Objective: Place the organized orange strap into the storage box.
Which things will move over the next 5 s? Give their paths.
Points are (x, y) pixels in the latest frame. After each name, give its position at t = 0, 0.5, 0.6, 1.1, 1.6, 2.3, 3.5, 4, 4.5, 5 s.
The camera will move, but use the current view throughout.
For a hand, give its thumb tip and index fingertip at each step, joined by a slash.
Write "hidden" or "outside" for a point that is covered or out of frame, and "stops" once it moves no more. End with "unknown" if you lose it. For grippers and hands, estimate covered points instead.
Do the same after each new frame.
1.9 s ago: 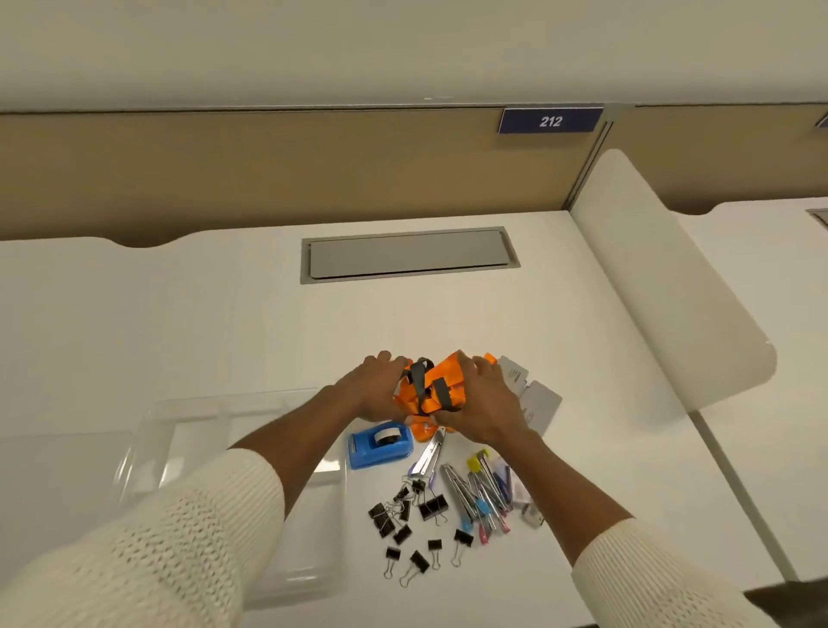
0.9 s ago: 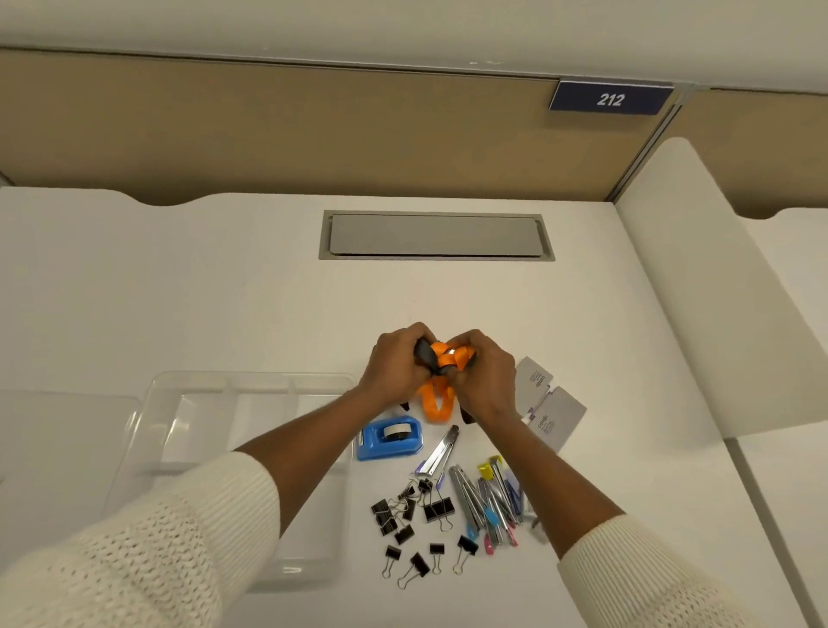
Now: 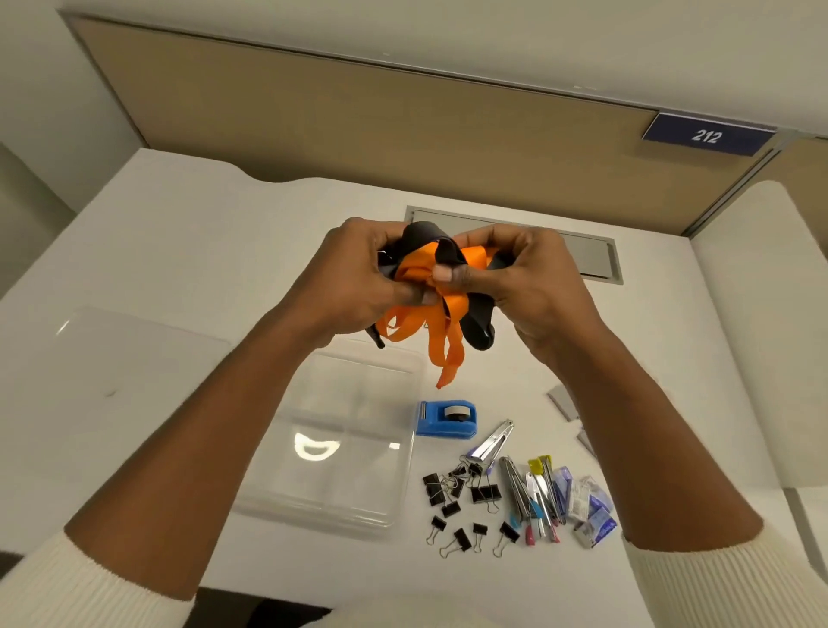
orange and black strap bundle: (435, 285) (392, 361) (392, 385) (400, 391) (395, 398) (393, 393) (391, 400) (392, 390) stops
left hand: (442, 284)/(438, 244) (388, 360)/(383, 333) (385, 378)/(383, 361) (377, 378)/(376, 359) (382, 396)/(380, 396) (362, 445)/(374, 394) (378, 409)/(380, 371) (395, 447)/(391, 383) (361, 454)/(372, 409) (359, 429)/(369, 416)
right hand: (443, 268)/(451, 252) (386, 334)/(394, 320) (398, 367)/(396, 348) (417, 375)/(410, 325) (405, 399)/(402, 393) (406, 391)/(395, 364) (409, 401)/(390, 370) (441, 383)/(422, 371) (480, 418)/(472, 401) (412, 424)/(396, 416)

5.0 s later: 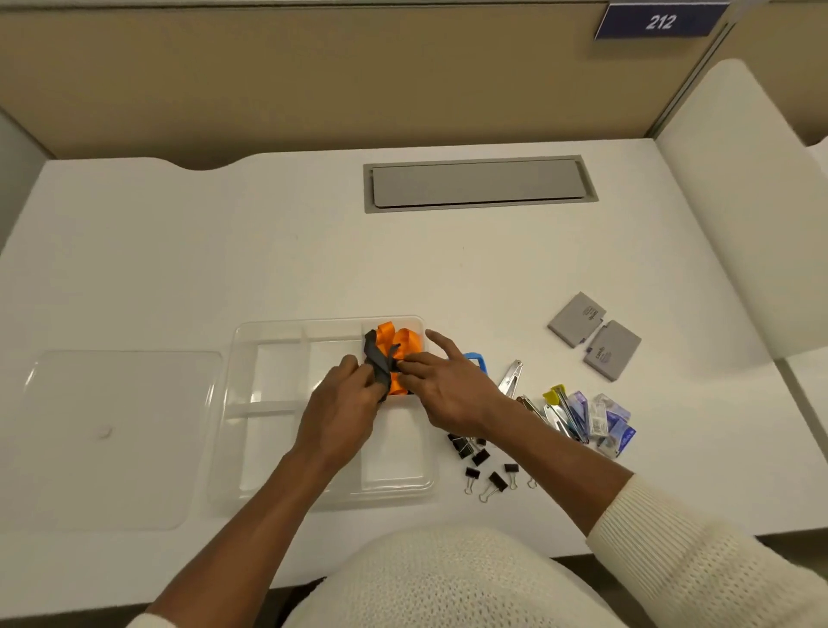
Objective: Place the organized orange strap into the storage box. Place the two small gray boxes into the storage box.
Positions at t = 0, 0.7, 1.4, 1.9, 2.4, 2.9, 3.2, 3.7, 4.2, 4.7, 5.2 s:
small gray box: (576, 319) (576, 319) (576, 319) (576, 319) (576, 319) (590, 314) (581, 316) (557, 309) (416, 354) (312, 366) (325, 355)
small gray box: (612, 350) (612, 350) (612, 350) (612, 350) (612, 350) (612, 345) (604, 343) (606, 317) (442, 354) (326, 367) (341, 350)
left hand: (374, 406)/(382, 391) (381, 387)/(390, 385) (381, 401)/(388, 390) (420, 388)/(411, 379) (577, 337)/(556, 333) (599, 337)/(567, 297) (598, 335)/(560, 302) (560, 306)/(546, 306) (419, 355)/(430, 346) (285, 361)/(314, 350) (252, 371)/(239, 365)
right hand: (426, 389)/(408, 384) (407, 406)/(413, 387) (419, 388)/(407, 366) (472, 359)/(468, 357) (615, 344)/(639, 344) (600, 343)/(644, 346) (590, 340)/(621, 347) (604, 319)/(625, 313) (453, 359)/(459, 340) (325, 372)/(340, 323) (332, 346)/(358, 325)

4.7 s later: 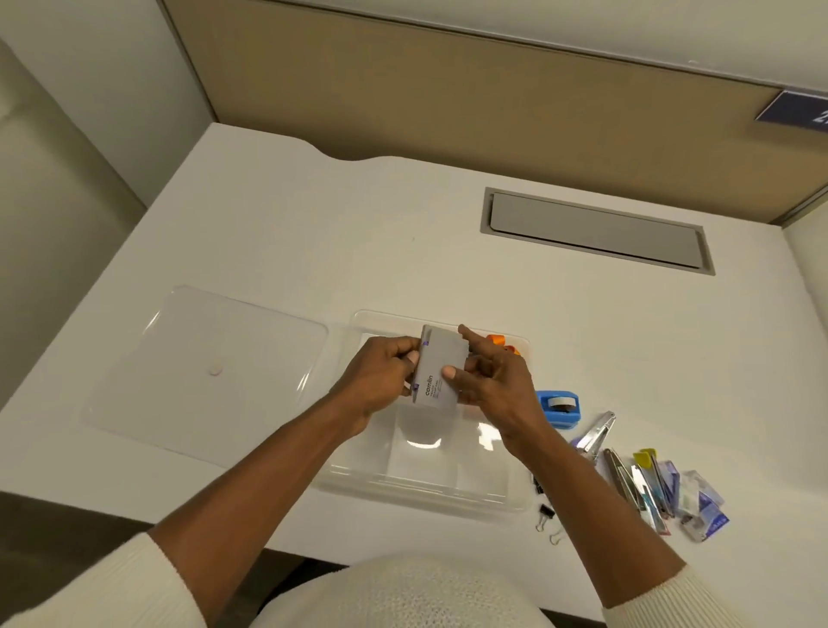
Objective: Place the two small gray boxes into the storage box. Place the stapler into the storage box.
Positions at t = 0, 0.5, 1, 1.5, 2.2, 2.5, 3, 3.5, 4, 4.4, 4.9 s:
small gray box: (440, 366) (448, 355) (427, 366) stops
silver and purple stapler: (594, 436) (594, 436) (594, 436) (594, 436) (594, 436) hidden hidden hidden (681, 431) (665, 422) (645, 411)
silver and yellow stapler: (653, 479) (653, 479) (653, 479) (653, 479) (653, 479) (653, 479) (653, 479) (653, 479) (653, 479) (673, 480) (654, 412)
pair of silver staplers with blue and pink ends: (631, 488) (631, 488) (631, 488) (631, 488) (631, 488) (631, 488) (624, 475) (631, 471) (717, 490) (737, 505) (726, 456)
left hand: (412, 351)/(439, 348) (373, 352)/(362, 344) (342, 363)/(335, 353) (342, 366)/(334, 356) (559, 411)/(542, 412) (635, 441)/(620, 430) (611, 431)/(620, 415) (641, 418)/(639, 404) (690, 435)/(681, 425) (654, 475)/(672, 456) (645, 421)/(629, 408)
right hand: (445, 371)/(463, 329) (449, 349)/(472, 336) (425, 356)/(448, 342) (428, 372)/(436, 356) (635, 472)/(646, 469) (642, 495)/(669, 489) (615, 500)/(643, 489) (643, 503)/(648, 494) (708, 510)/(725, 508) (728, 516)/(738, 517) (708, 454)/(705, 471)

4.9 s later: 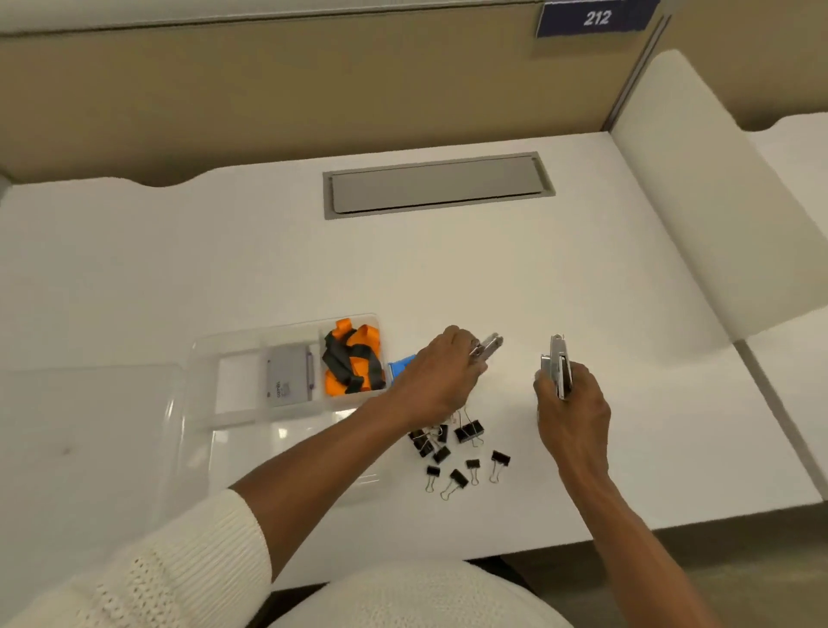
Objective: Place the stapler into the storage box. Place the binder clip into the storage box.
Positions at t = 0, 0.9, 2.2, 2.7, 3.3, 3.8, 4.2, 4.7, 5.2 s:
silver and purple stapler: (484, 348) (202, 361) (216, 360) (230, 364) (222, 372) stops
silver and yellow stapler: (489, 347) (213, 376) (226, 375) (221, 382) (215, 391) stops
pair of silver staplers with blue and pink ends: (558, 366) (233, 358) (243, 372) (241, 377) stops
bunch of black binder clips: (454, 449) (454, 449) (454, 449) (454, 449) (454, 449) (454, 449) (452, 449) (475, 441) (488, 427)
left hand: (479, 359)/(468, 351) (215, 369)/(190, 381) (208, 371)/(193, 374) (205, 375)/(200, 381) (310, 383)/(300, 390) (422, 428)/(449, 396) (430, 435)/(471, 392) (441, 448)/(469, 401) (451, 419)/(462, 410)
right hand: (540, 370)/(542, 387) (222, 364)/(228, 374) (234, 363)/(247, 357) (235, 407)/(244, 390) (341, 399)/(346, 383) (433, 477)/(508, 412) (419, 471)/(474, 408) (459, 448)/(480, 416) (480, 434)/(480, 421)

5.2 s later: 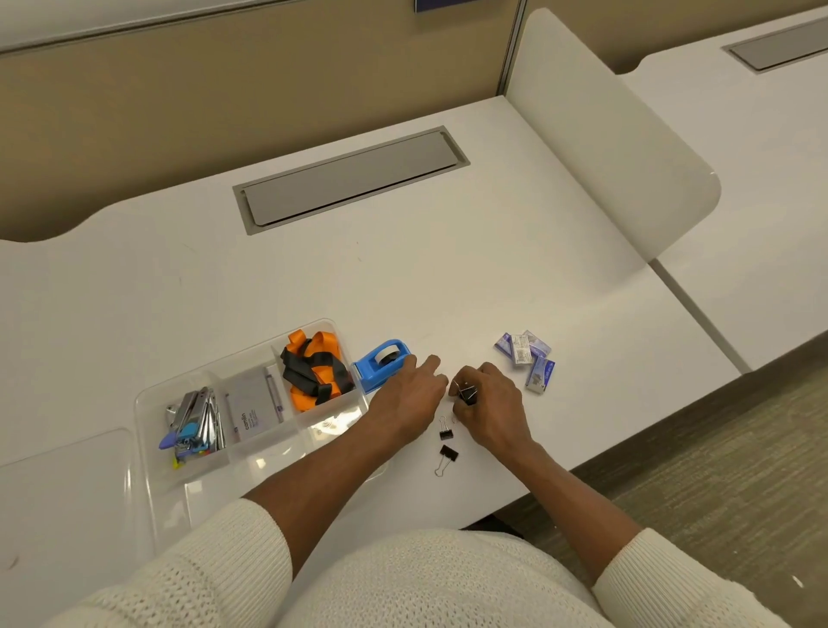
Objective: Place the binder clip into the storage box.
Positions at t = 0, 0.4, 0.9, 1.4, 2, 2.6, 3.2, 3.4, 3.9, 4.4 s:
bunch of black binder clips: (462, 396) (466, 384) (414, 370) (213, 470) (205, 506) (204, 514) stops
small bunch of black binder clips: (448, 444) (448, 444) (448, 444) (448, 444) (448, 444) (448, 444) (448, 444) (450, 428) (450, 424) (452, 416)
left hand: (426, 398)/(434, 387) (427, 388)/(429, 382) (396, 376)/(388, 367) (200, 488)/(175, 484) (203, 533)/(190, 503) (359, 421)/(347, 397) (421, 409)/(441, 377) (421, 403)/(436, 386) (431, 401)/(437, 389) (431, 393)/(436, 390)
right hand: (457, 405)/(453, 392) (476, 379)/(473, 371) (440, 374)/(440, 365) (233, 467)/(230, 455) (195, 506)/(190, 478) (397, 413)/(406, 395) (437, 470)/(455, 383) (438, 460)/(445, 404) (436, 440)/(444, 418) (441, 427)/(447, 410)

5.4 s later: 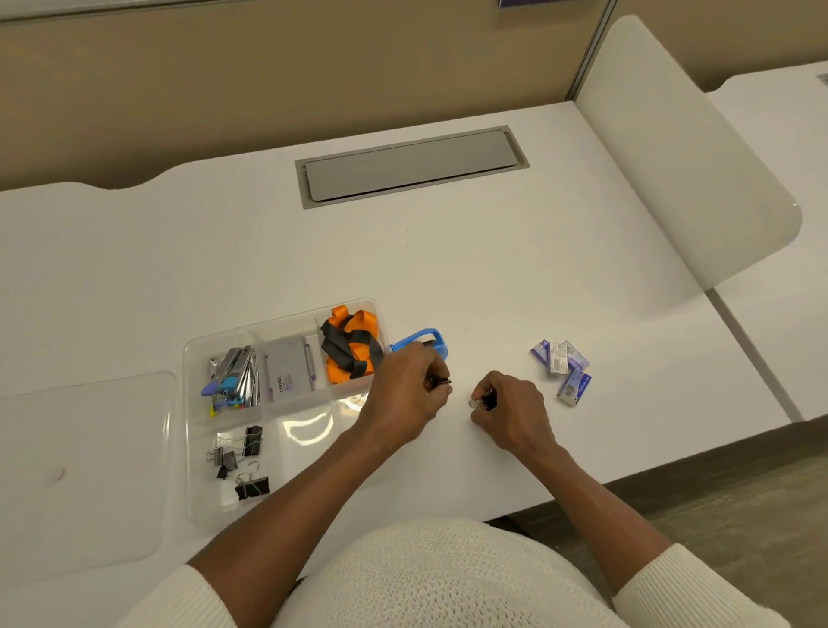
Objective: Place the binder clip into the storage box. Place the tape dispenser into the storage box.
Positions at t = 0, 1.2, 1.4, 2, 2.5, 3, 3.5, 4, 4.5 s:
small bunch of black binder clips: (476, 395) (223, 450) (226, 451) (231, 451) stops
blue tape dispenser: (420, 344) (420, 344) (420, 344) (420, 344) (431, 346) (442, 347) (390, 381) (306, 422) (303, 435)
left hand: (446, 382)/(443, 374) (209, 468)/(200, 463) (213, 471)/(207, 457) (282, 416)/(271, 405) (425, 357)/(408, 333) (420, 362)/(420, 334) (369, 391)/(374, 335) (192, 442)/(165, 413) (186, 449)/(174, 460)
right hand: (474, 413)/(477, 402) (227, 450)/(221, 443) (225, 458)/(221, 433) (312, 400)/(308, 388) (442, 375)/(446, 326) (438, 363)/(442, 331) (399, 393)/(391, 361) (280, 441)/(318, 424) (269, 450)/(315, 439)

